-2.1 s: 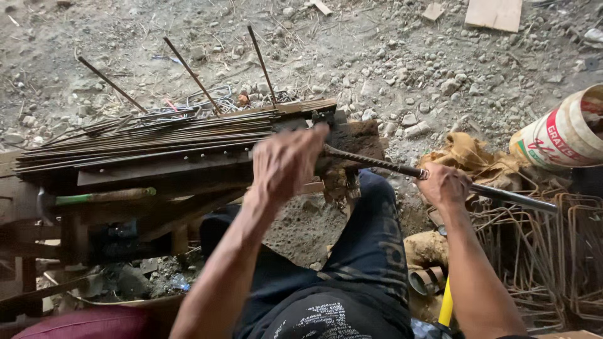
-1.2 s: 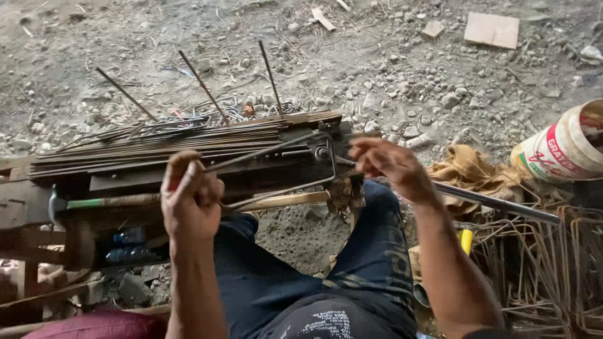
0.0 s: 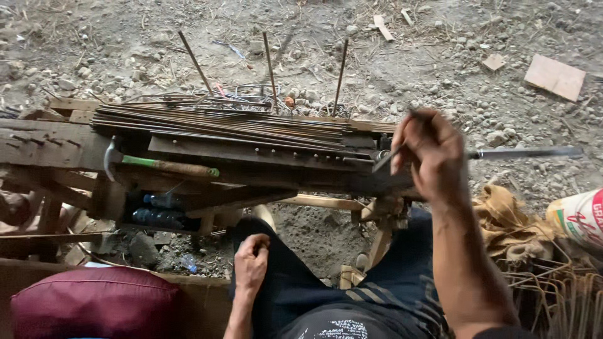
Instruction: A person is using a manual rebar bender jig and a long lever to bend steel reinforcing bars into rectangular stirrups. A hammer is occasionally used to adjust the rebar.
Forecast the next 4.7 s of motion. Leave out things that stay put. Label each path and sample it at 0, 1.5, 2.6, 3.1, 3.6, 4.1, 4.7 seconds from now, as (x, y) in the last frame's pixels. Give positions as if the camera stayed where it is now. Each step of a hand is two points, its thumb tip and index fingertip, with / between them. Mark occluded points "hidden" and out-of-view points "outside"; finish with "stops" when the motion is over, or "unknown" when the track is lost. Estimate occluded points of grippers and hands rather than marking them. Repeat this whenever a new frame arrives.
thin steel rod: hidden hidden hidden hidden (282, 120) (377, 194) (398, 201)
left hand: (262, 247)/(268, 241) (259, 243)/(267, 233) (263, 127)/(264, 123) (267, 125)/(265, 121) (267, 122)/(263, 119) (358, 171)/(361, 160) (358, 248)/(360, 262)
right hand: (409, 124)/(403, 131) (335, 60)/(330, 64) (436, 205)/(433, 200) (354, 148)/(352, 142) (328, 129)/(329, 130) (398, 224)/(393, 229) (380, 234)/(373, 239)

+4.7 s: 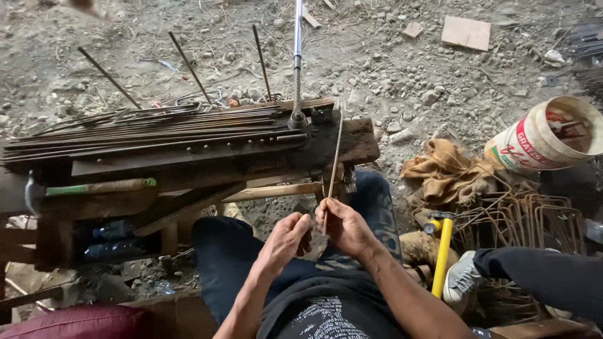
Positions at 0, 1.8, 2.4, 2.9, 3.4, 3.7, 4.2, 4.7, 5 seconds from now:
green-handled claw hammer: (89, 187) (219, 167) (368, 155) (381, 145) (370, 154) (444, 140) (433, 145) (471, 123) (379, 144)
thin steel rod: (334, 165) (331, 165) (338, 146) (321, 172) (358, 113) (361, 105) (359, 114) (331, 156) (308, 190)
left hand: (307, 218)/(313, 231) (302, 233)/(303, 231) (306, 207)/(306, 211) (277, 248)/(274, 259) (308, 191)/(311, 196) (316, 178)/(319, 186) (312, 187)/(314, 197) (279, 232)/(274, 244) (258, 264)/(255, 272)
right hand: (325, 200)/(321, 206) (251, 206)/(244, 194) (373, 184)/(377, 192) (385, 169)/(383, 181) (380, 177)/(381, 193) (414, 169)/(397, 187) (415, 172)/(399, 197) (441, 165)/(423, 176) (388, 167)/(382, 178)

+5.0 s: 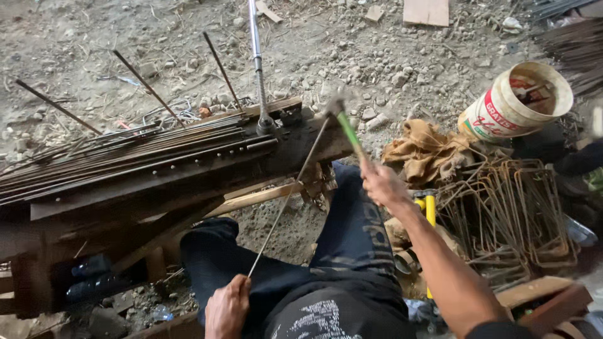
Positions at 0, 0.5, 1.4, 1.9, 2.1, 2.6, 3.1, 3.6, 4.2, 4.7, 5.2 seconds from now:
green-handled claw hammer: (352, 139) (353, 147) (342, 152) (150, 209) (79, 228) (80, 236) (85, 231) stops
thin steel rod: (289, 196) (289, 195) (278, 205) (267, 207) (267, 209) (245, 236) (200, 238) (163, 173) (166, 170) (154, 172) (149, 172)
left hand: (249, 280)/(247, 288) (255, 267)/(255, 275) (236, 282)/(239, 284) (186, 317)/(189, 308) (185, 319)/(190, 311) outside (13, 314)/(29, 310) outside/(7, 216) (150, 173)/(144, 162) (196, 164)/(196, 154) (195, 164)/(193, 155)
right hand: (364, 163)/(361, 174) (365, 177)/(366, 189) (356, 187)/(365, 197) (183, 217)/(171, 201) (111, 234)/(95, 222) (131, 239)/(135, 235) (348, 181)/(343, 181) (307, 132)/(306, 136) (297, 132)/(298, 130) (285, 135)/(286, 134) (287, 133)/(288, 132)

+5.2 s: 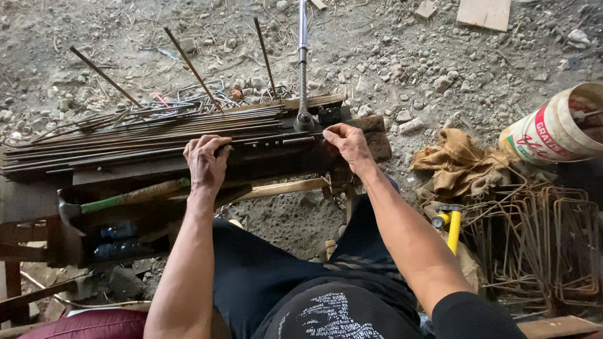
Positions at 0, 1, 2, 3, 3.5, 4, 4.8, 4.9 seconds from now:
long steel bending lever: (302, 55) (302, 59) (402, 88) (434, 201) (438, 183) (439, 170) (431, 135) (428, 134)
left hand: (230, 150)/(230, 140) (228, 146)/(230, 143) (229, 150)/(231, 143) (229, 147)/(229, 138) (230, 150)/(230, 141) (230, 150)/(231, 142) (223, 155)/(226, 153) (225, 156)/(227, 154)
right hand: (325, 130)/(325, 129) (316, 85)/(303, 87) (409, 88)/(402, 84) (418, 205)/(432, 212) (427, 183)/(436, 195) (417, 167)/(438, 180) (416, 145)/(421, 137) (415, 142)/(420, 135)

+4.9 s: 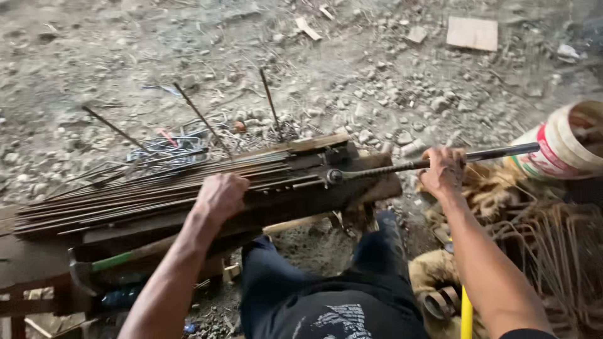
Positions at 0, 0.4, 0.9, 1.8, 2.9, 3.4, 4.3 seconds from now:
long steel bending lever: (435, 162) (425, 138) (409, 124) (308, 95) stops
thin steel rod: (193, 202) (192, 198) (193, 199) (315, 158) (396, 173) (329, 174) (350, 168)
left hand: (236, 197)/(237, 195) (241, 192)/(246, 190) (240, 193)/(245, 186) (322, 151)/(330, 134) (278, 235)/(279, 219) (249, 208)/(243, 189) (225, 206)/(220, 192)
right hand: (423, 171)/(427, 163) (410, 154)/(415, 135) (401, 147)/(397, 117) (306, 228)/(291, 215) (409, 187)/(405, 184) (414, 206)/(409, 200) (387, 165)/(391, 165)

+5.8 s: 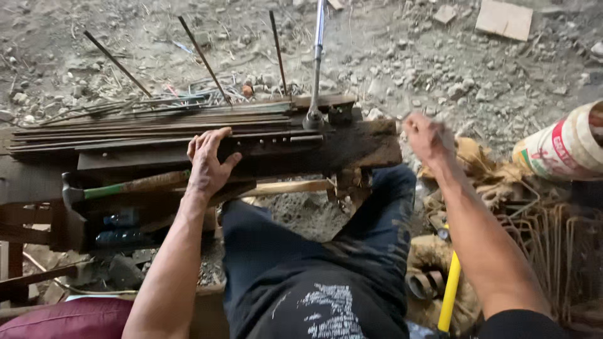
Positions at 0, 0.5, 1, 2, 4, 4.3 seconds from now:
long steel bending lever: (318, 51) (318, 51) (318, 51) (318, 51) (388, 77) (408, 91)
thin steel rod: (415, 127) (377, 66) (364, 83) (359, 132) (345, 134) (345, 133)
left hand: (239, 159)/(229, 131) (241, 159)/(230, 132) (241, 158)/(231, 132) (242, 158)/(237, 145) (236, 156)/(236, 148) (237, 155)/(234, 143)
right hand: (407, 120)/(409, 120) (411, 122)/(414, 126) (406, 129)/(409, 131) (368, 136)/(368, 134) (385, 75)/(395, 77) (409, 94)/(407, 94)

